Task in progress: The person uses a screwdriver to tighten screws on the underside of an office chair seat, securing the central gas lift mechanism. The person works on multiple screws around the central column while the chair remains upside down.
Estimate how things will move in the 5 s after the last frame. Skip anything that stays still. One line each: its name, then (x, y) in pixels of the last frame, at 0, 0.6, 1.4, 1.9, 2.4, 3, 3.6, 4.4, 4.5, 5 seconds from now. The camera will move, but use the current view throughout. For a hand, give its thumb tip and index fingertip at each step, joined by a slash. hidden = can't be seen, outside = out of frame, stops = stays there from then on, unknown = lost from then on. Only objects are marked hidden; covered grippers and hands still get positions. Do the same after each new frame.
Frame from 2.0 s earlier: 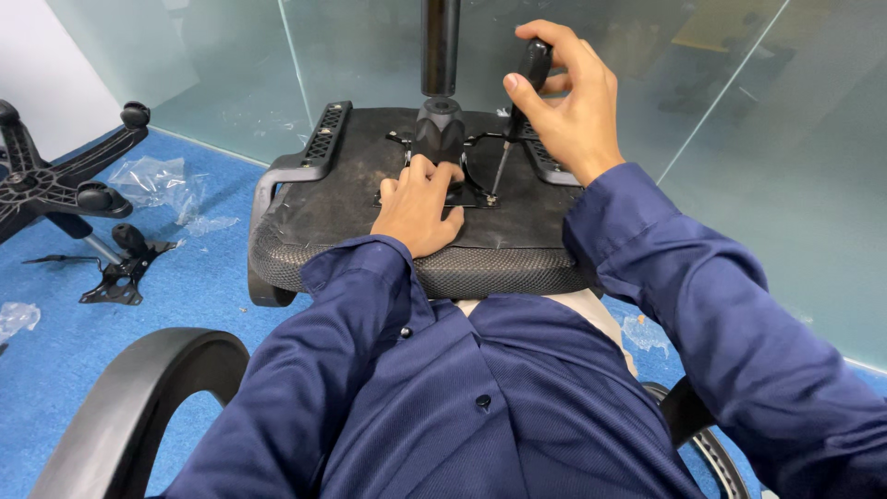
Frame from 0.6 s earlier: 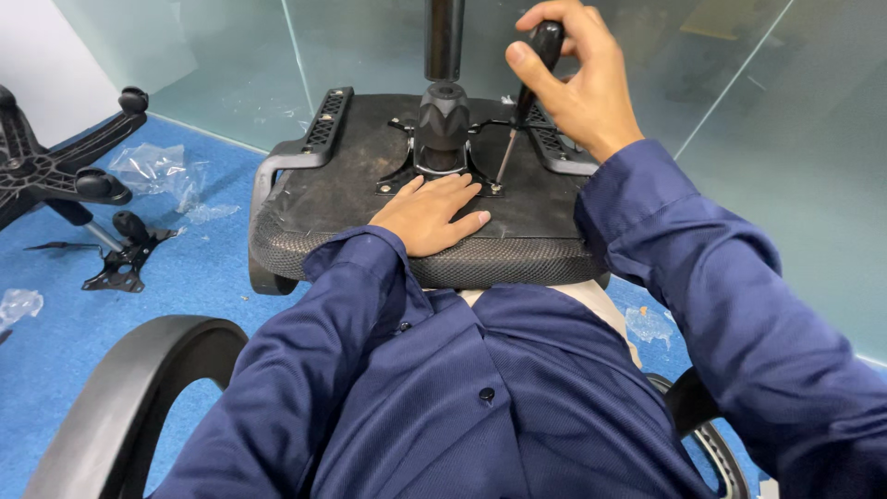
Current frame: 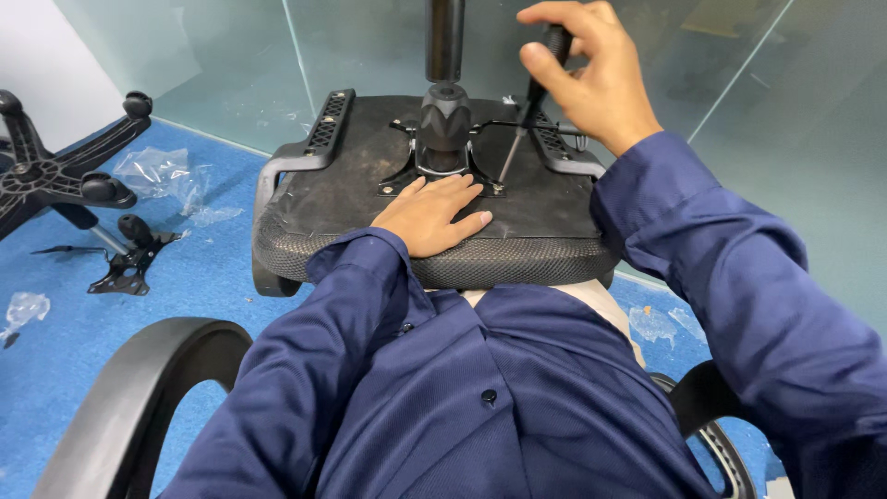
right hand: (530, 57)/(532, 20) (556, 63)/(560, 16) (539, 72)/(530, 33) (563, 61)/(549, 26) (541, 66)/(544, 33) (554, 66)/(550, 31) (553, 59)/(554, 28) (572, 47)/(556, 23) (569, 43)/(554, 21) (576, 46)/(561, 18)

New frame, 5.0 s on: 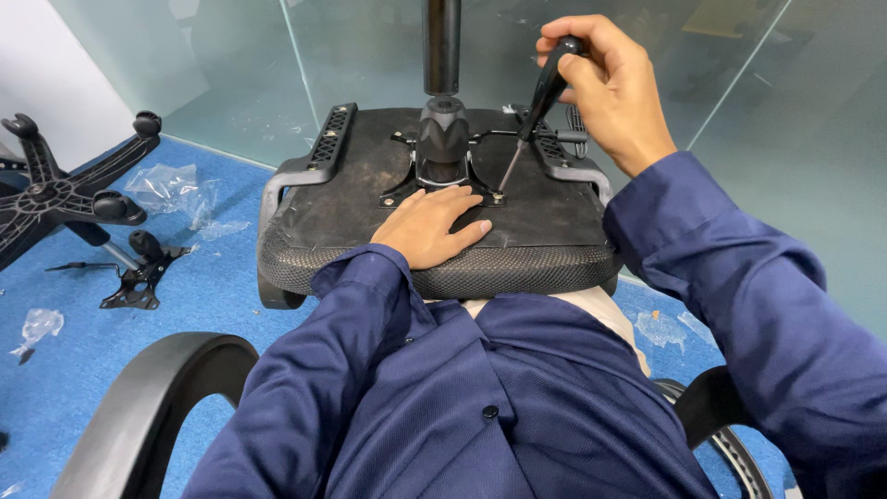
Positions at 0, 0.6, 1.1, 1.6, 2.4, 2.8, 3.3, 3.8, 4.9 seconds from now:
black-handled screwdriver: (536, 111) (530, 111) (534, 112) (514, 115) (521, 116) (529, 111) (522, 117) (510, 122) (524, 116)
right hand: (563, 60)/(548, 34) (531, 66)/(534, 41) (536, 68)/(540, 37) (519, 81)/(513, 42) (521, 69)/(518, 37) (540, 69)/(538, 47) (531, 82)/(526, 53) (517, 80)/(506, 58) (545, 79)/(533, 45)

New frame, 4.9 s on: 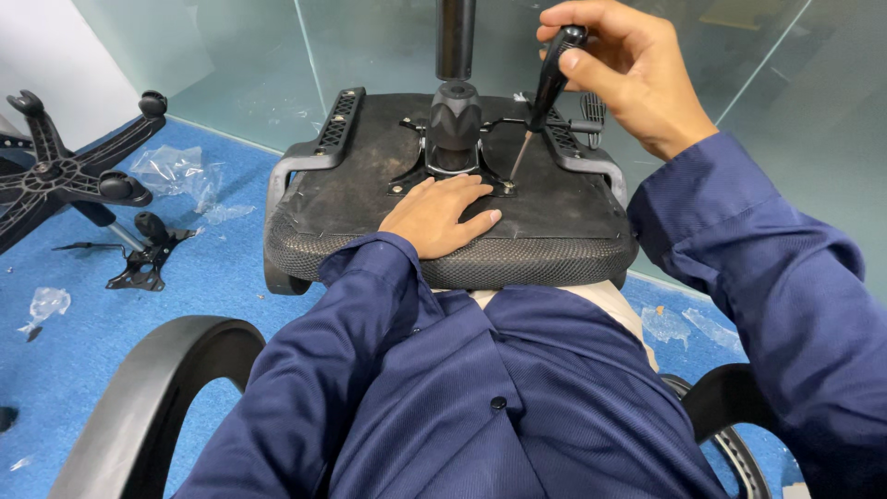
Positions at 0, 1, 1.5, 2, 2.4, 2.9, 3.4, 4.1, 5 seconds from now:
right hand: (567, 61)/(556, 24) (578, 44)/(567, 23) (590, 53)/(569, 29) (583, 31)/(567, 12) (557, 59)/(550, 27) (573, 52)/(574, 27) (554, 49)/(559, 19) (568, 57)/(561, 21) (583, 42)/(584, 30)

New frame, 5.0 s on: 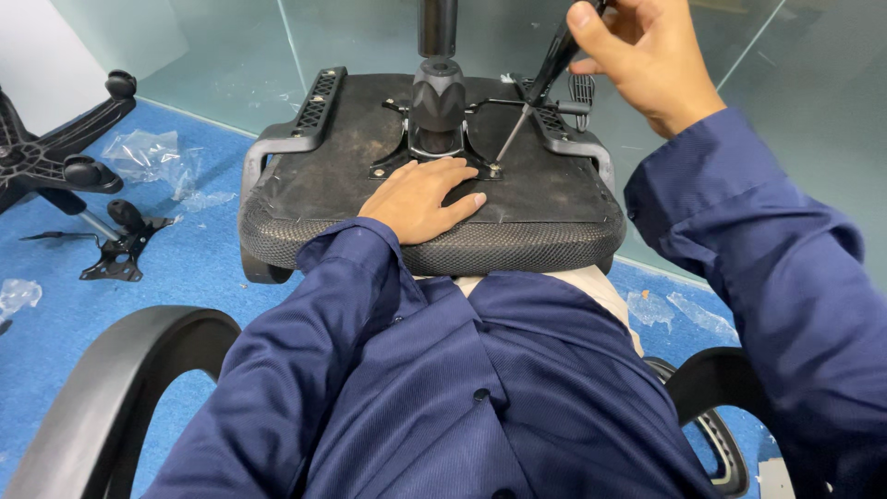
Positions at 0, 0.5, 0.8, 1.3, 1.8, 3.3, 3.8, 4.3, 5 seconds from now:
black-handled screwdriver: (545, 79) (538, 79) (539, 77) (536, 79) (535, 77) (541, 162) (531, 161) stops
right hand: (575, 16)/(576, 5) (568, 19)/(563, 4) (563, 22)/(562, 3) (553, 26)/outside outside (532, 204)/(528, 176) (502, 173)/(496, 159) (507, 164)/(504, 151) (504, 192)/(492, 180)

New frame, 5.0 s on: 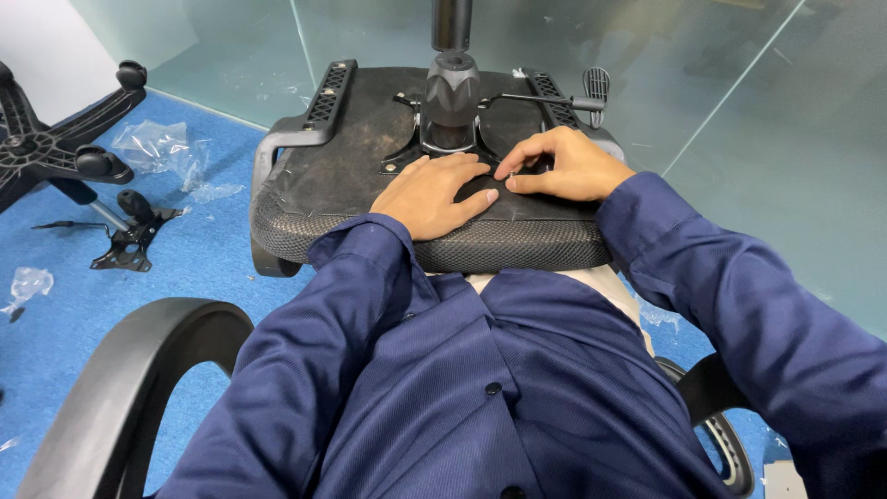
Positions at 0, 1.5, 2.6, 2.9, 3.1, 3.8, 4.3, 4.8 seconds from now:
black-handled screwdriver: (542, 164) (551, 155) (481, 75) (411, 73) (391, 80) stops
small silver screw: (511, 175) (488, 179) (488, 179) (488, 179) (488, 179) hidden hidden hidden
left hand: (491, 196)/(481, 168) (489, 195)/(480, 169) (403, 180)/(380, 141) (408, 179)/(385, 145) stops
right hand: (512, 188)/(499, 176) (565, 172)/(535, 160) (509, 2)/outside (406, 1)/(415, 10) (389, 14)/(399, 20) (378, 13)/(389, 14) (372, 20)/(391, 26) (374, 24)/(394, 25)

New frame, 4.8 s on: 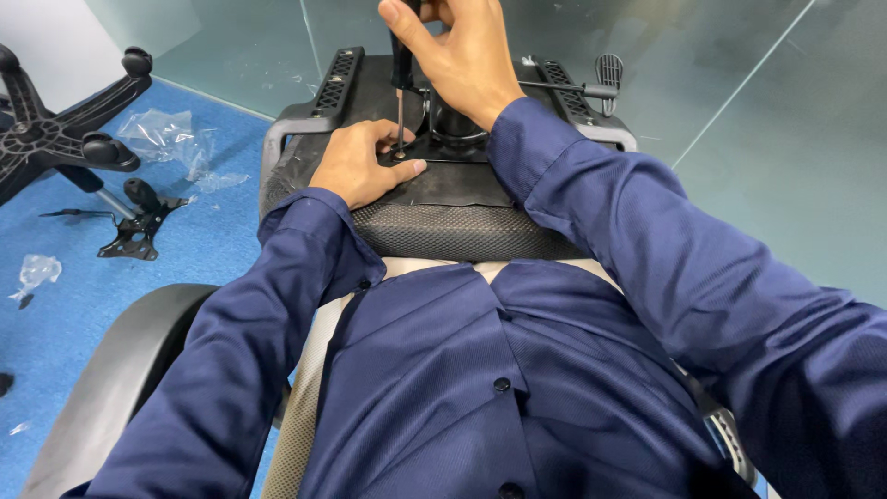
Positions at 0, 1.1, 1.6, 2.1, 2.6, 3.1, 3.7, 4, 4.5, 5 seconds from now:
black-handled screwdriver: (402, 67) (380, 77) (374, 74) (371, 76) (388, 70) (379, 79) (393, 67) (388, 68) (389, 67) hidden
left hand: (420, 169)/(402, 138) (419, 168)/(401, 136) (419, 169)/(403, 139) (420, 169)/(403, 142) (402, 139)/(398, 135) (403, 147)/(395, 141) (405, 152)/(397, 141) (410, 156)/(396, 138) (414, 163)/(393, 141) (415, 164)/(392, 141)
right hand: (386, 9)/(407, 10) outside/(342, 4) outside/(342, 8) outside/(338, 19) outside/(364, 25) (352, 12)/(348, 38) outside/(380, 6) outside/(342, 1) outside/(374, 5) unknown

